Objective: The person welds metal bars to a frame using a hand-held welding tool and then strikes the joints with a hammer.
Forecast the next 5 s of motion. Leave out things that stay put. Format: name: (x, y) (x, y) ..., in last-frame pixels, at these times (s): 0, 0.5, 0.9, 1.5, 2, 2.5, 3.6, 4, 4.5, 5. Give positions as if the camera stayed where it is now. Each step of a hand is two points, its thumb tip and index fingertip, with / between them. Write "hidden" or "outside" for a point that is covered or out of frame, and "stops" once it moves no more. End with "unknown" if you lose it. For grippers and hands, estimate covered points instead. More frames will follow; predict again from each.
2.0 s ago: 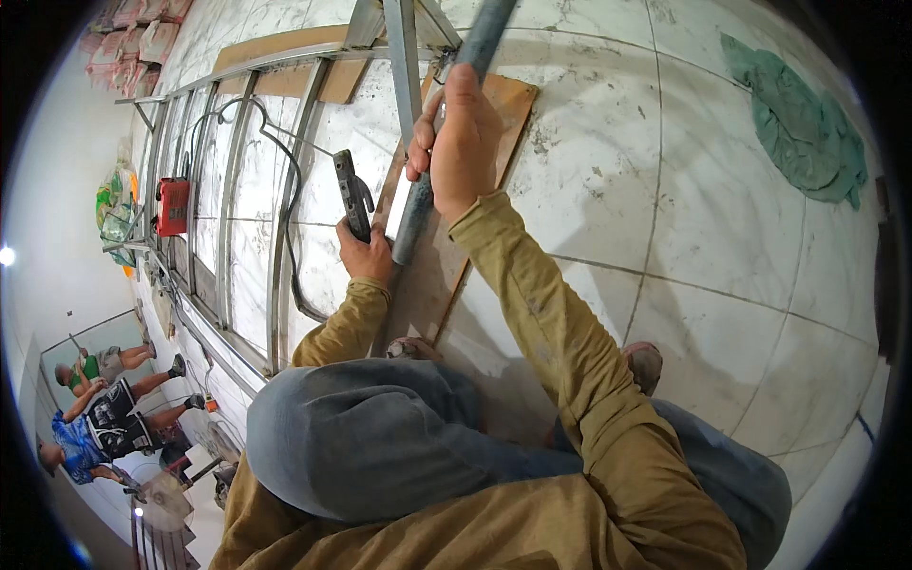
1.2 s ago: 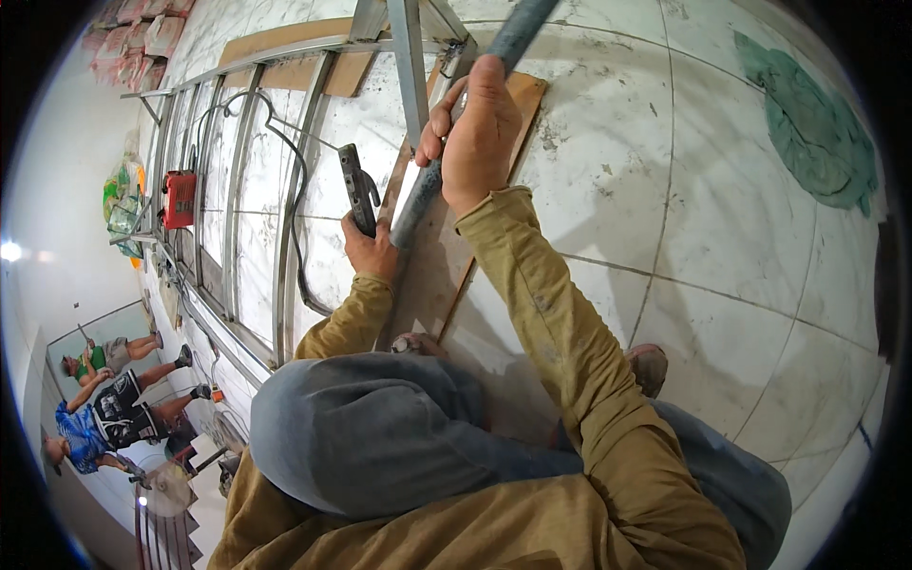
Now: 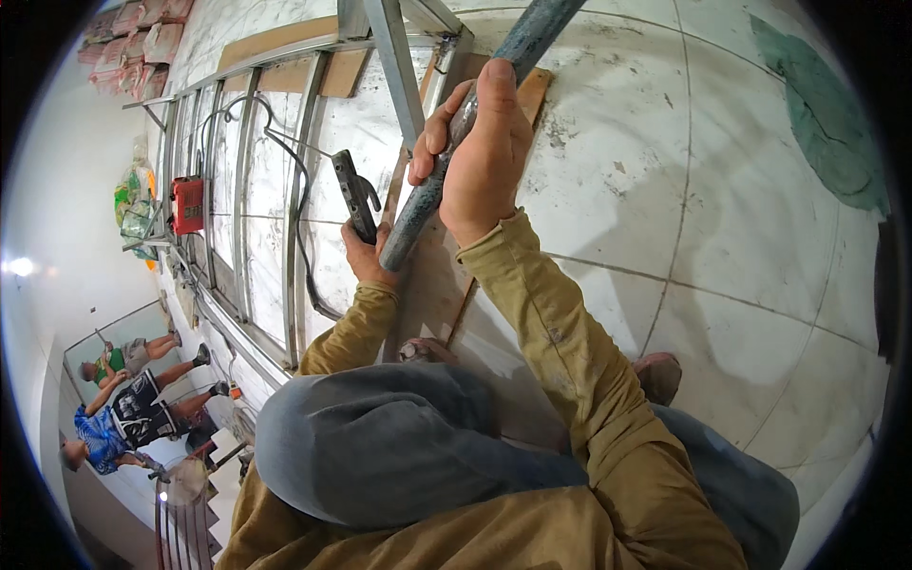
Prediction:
hammer with blue metal handle: (470, 108) (492, 74) (498, 78) (483, 75) (473, 73) (467, 73) outside outside outside outside
black welding electrode holder with cable: (355, 197) (341, 210) (348, 205) (345, 211) (347, 209) (352, 200) (363, 202) (370, 202) (378, 201) (378, 203)
left hand: (384, 224)/(359, 218) (368, 234)/(348, 230) (378, 229)/(353, 225) (372, 236)/(345, 230) (376, 232)/(352, 228) (383, 223)/(355, 222) (386, 235)/(355, 216) (382, 234)/(355, 212) (387, 237)/(366, 214) (389, 238)/(369, 215)
right hand: (507, 65)/(453, 110) (497, 66)/(446, 125) (493, 73)/(449, 128) (470, 70)/(440, 128) (463, 70)/(435, 130) (457, 76)/(439, 131) outside/(536, 11) (237, 4)/outside outside outside

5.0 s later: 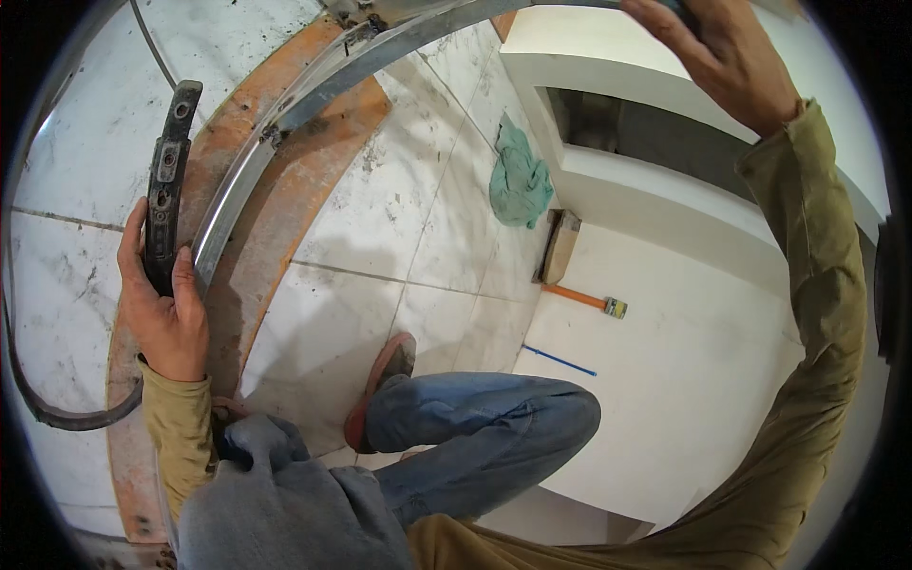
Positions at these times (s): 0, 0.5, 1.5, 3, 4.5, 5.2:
hammer with blue metal handle: (678, 9) (674, 12) (662, 2) (386, 218) (443, 264) (443, 264)
black welding electrode holder with cable: (167, 185) (167, 185) (167, 185) (164, 197) (599, 286) (483, 264)
left hand: (177, 250)/(142, 204) (176, 247)/(141, 200) (179, 250)/(143, 205) (174, 271)/(131, 226) (251, 357)/(251, 326) (236, 250)/(253, 220)
right hand: (639, 8)/(673, 25) (638, 13)/(669, 28) (642, 10)/(663, 31) (379, 233)/(393, 223) (557, 317)/(543, 297) (483, 306)/(506, 271)

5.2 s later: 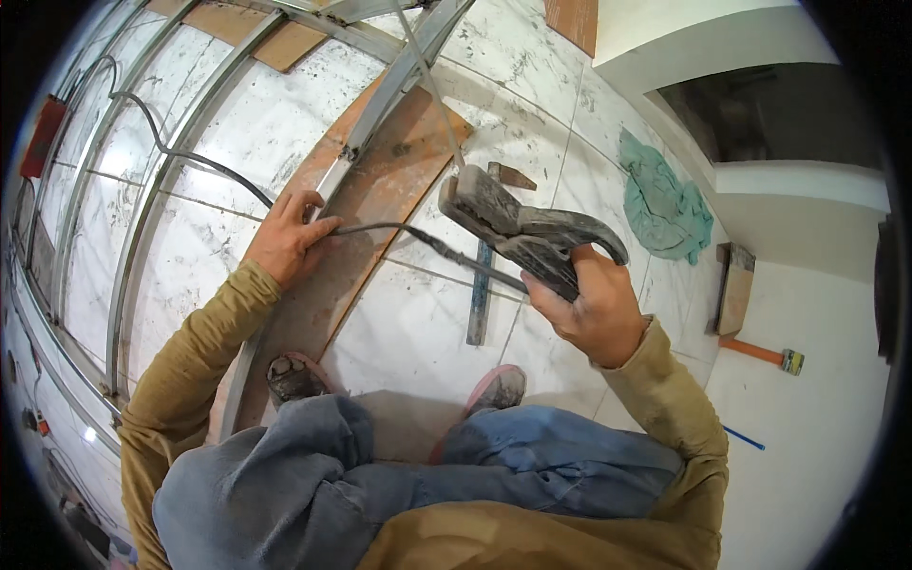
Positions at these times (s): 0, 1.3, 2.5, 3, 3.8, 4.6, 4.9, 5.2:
black welding electrode holder with cable: (520, 235) (529, 149) hidden (531, 147) (531, 152) (527, 147) (531, 153) (601, 186)
left hand: (330, 238)/(340, 215) (321, 249)/(341, 221) (326, 247)/(346, 219) (332, 240)/(342, 224) (317, 238)/(340, 218) (328, 242)/(336, 223) (327, 240)/(339, 221) (325, 261)/(314, 248)
right hand: (528, 285)/(553, 244) (535, 196)/(558, 173) (533, 205)/(557, 171) (531, 198)/(558, 174) (529, 205)/(553, 171) (529, 196)/(556, 172) (529, 205)/(554, 177) (581, 238)/(597, 220)

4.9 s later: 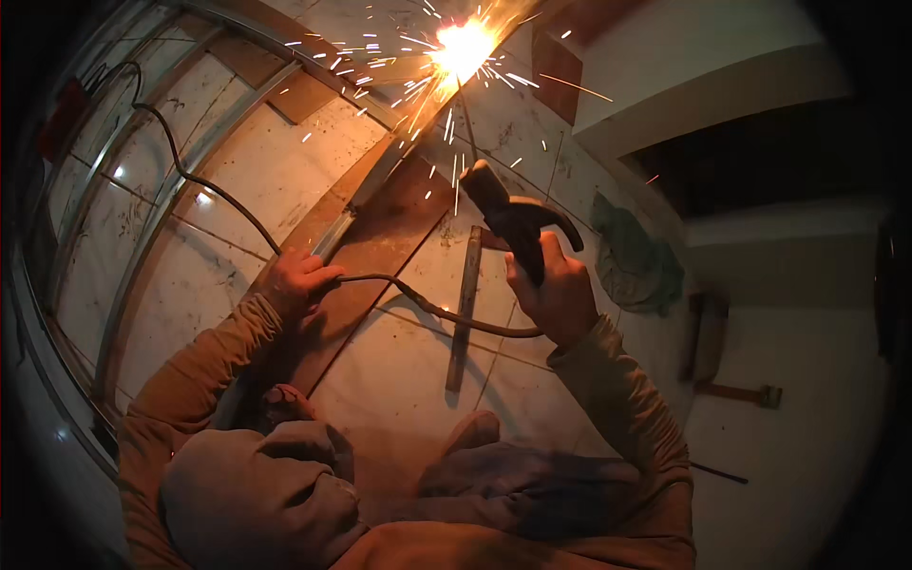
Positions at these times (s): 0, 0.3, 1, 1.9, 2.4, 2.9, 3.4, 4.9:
black welding electrode holder with cable: (509, 219) (567, 248) (509, 257) (497, 221) (513, 228) (504, 222) (498, 220) (518, 225)
left hand: (325, 286)/(338, 270) (323, 305)/(314, 292) (282, 289)/(279, 272) (281, 286)/(274, 294) stops
right hand: (506, 264)/(528, 241) (549, 292)/(563, 277) (492, 280)/(474, 275) (476, 253)/(461, 255) (489, 258)/(474, 256) (486, 253)/(468, 258) (477, 251)/(463, 252) (500, 256)/(480, 259)

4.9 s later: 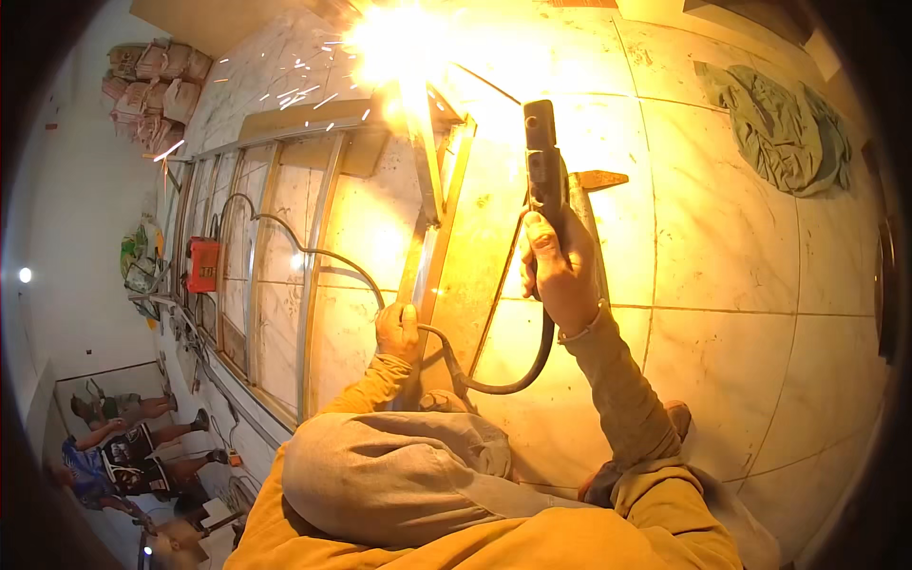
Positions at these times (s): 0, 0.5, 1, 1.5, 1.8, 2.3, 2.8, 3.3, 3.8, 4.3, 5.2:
hammer with blue metal handle: (590, 235) (590, 235) (590, 235) (590, 235) (590, 235) (590, 235) (590, 235) (590, 235) (590, 235) (584, 266) (454, 324)
black welding electrode holder with cable: (544, 168) (537, 177) (532, 177) (541, 177) (531, 175) (543, 173) (532, 176) (559, 194) (339, 293) (286, 319) (364, 310)
left hand: (410, 307)/(413, 314) (404, 323)/(407, 315) (406, 322)/(409, 317) (403, 321)/(405, 317) (404, 320)/(408, 316) (402, 320)/(406, 315) (401, 320)/(404, 313) (409, 319)/(414, 309) (378, 390)/(395, 339) (327, 338)/(331, 341) (388, 339)/(386, 342)
right hand: (535, 215)/(525, 226) (525, 217)/(519, 230) (523, 216)/(514, 224) (530, 215)/(522, 229) (523, 213)/(514, 225) (532, 212)/(523, 223) (523, 212)/(518, 230) (550, 236)/(537, 244) (345, 339)/(356, 329) (589, 254)/(618, 234) (484, 288)/(477, 303)

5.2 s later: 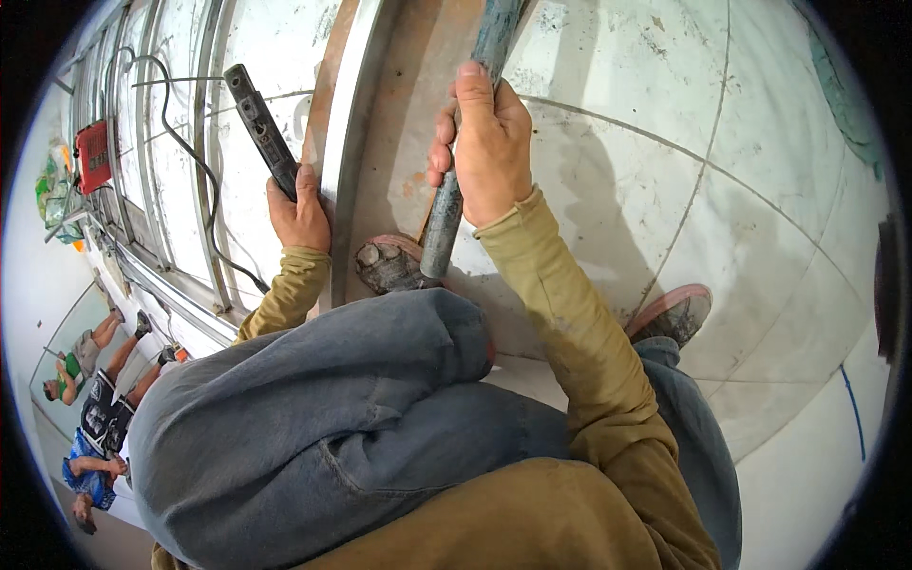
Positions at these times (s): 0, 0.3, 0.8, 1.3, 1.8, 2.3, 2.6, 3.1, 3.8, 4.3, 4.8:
hammer with blue metal handle: (473, 100) (500, 78) (505, 73) (481, 90) (466, 115) (476, 89) (490, 84) (494, 81) outside outside outside
black welding electrode holder with cable: (265, 131) (267, 130) (271, 129) (268, 130) (269, 130) (267, 127) (268, 129) (268, 129) (312, 127) (325, 124) (327, 119)
left hand: (304, 166)/(301, 171) (304, 167)/(300, 172) (305, 166)/(300, 173) (306, 165)/(300, 170) (307, 164)/(299, 171) (307, 163)/(301, 171) (306, 163)/(298, 172) (309, 165)/(303, 172) (331, 177)/(312, 169) (325, 180)/(316, 171) (325, 184)/(314, 172)
right hand: (476, 64)/(455, 93) (470, 53)/(455, 85) (460, 59)/(445, 93) (463, 59)/(448, 94) (456, 98)/(446, 129) (456, 60)/(441, 92) (458, 55)/(445, 90) (459, 70)/(446, 104) outside outside outside

